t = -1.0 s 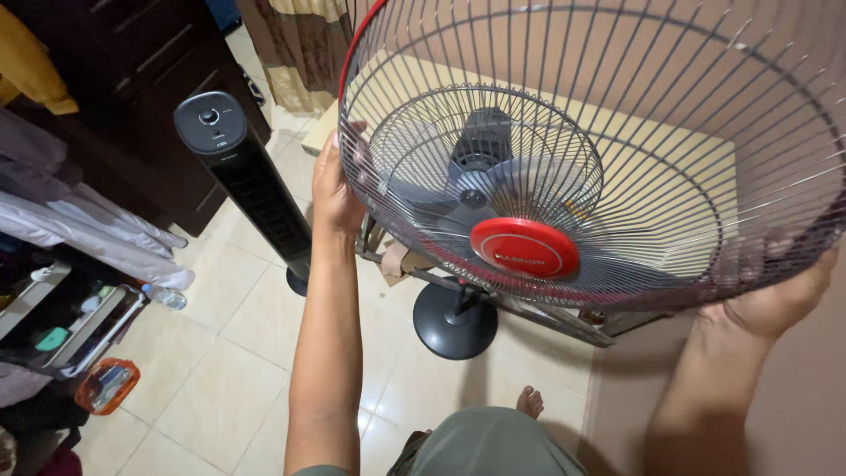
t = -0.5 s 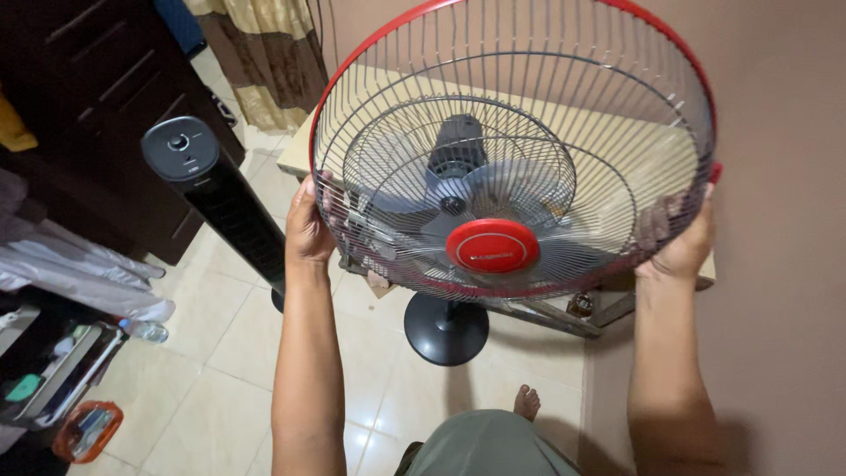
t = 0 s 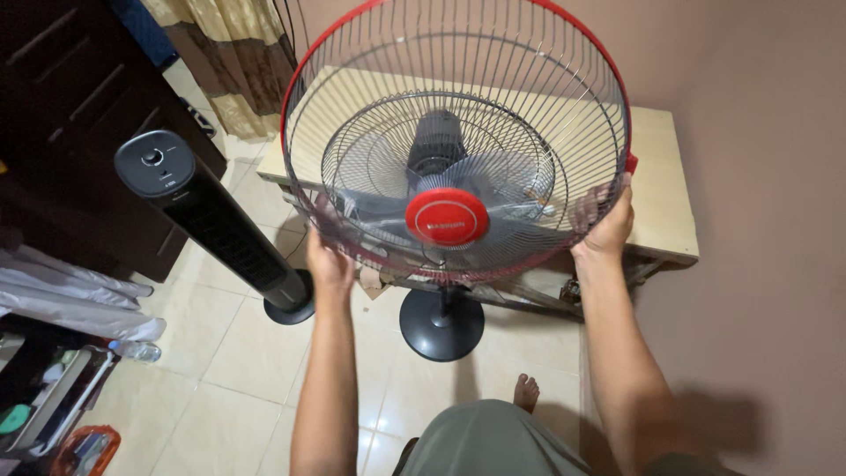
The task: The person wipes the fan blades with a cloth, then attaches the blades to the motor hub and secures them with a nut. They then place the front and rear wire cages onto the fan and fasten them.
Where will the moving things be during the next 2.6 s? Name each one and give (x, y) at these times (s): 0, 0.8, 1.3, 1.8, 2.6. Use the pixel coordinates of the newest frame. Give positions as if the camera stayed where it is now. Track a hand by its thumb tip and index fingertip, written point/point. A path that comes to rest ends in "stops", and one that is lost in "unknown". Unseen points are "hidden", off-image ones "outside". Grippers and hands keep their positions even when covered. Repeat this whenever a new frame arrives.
red-rimmed wire front fan cage: (447, 216) (438, 236) (438, 238) (415, 226) (433, 257)
left hand: (313, 219)/(325, 197) (323, 252)/(354, 264) (381, 256)/(402, 240) (402, 248)/(420, 240) (359, 257)/(372, 248)
right hand: (634, 179)/(605, 200) (596, 199)/(576, 205) (613, 210)/(593, 179) (609, 216)/(581, 198) (684, 161)/(641, 182)

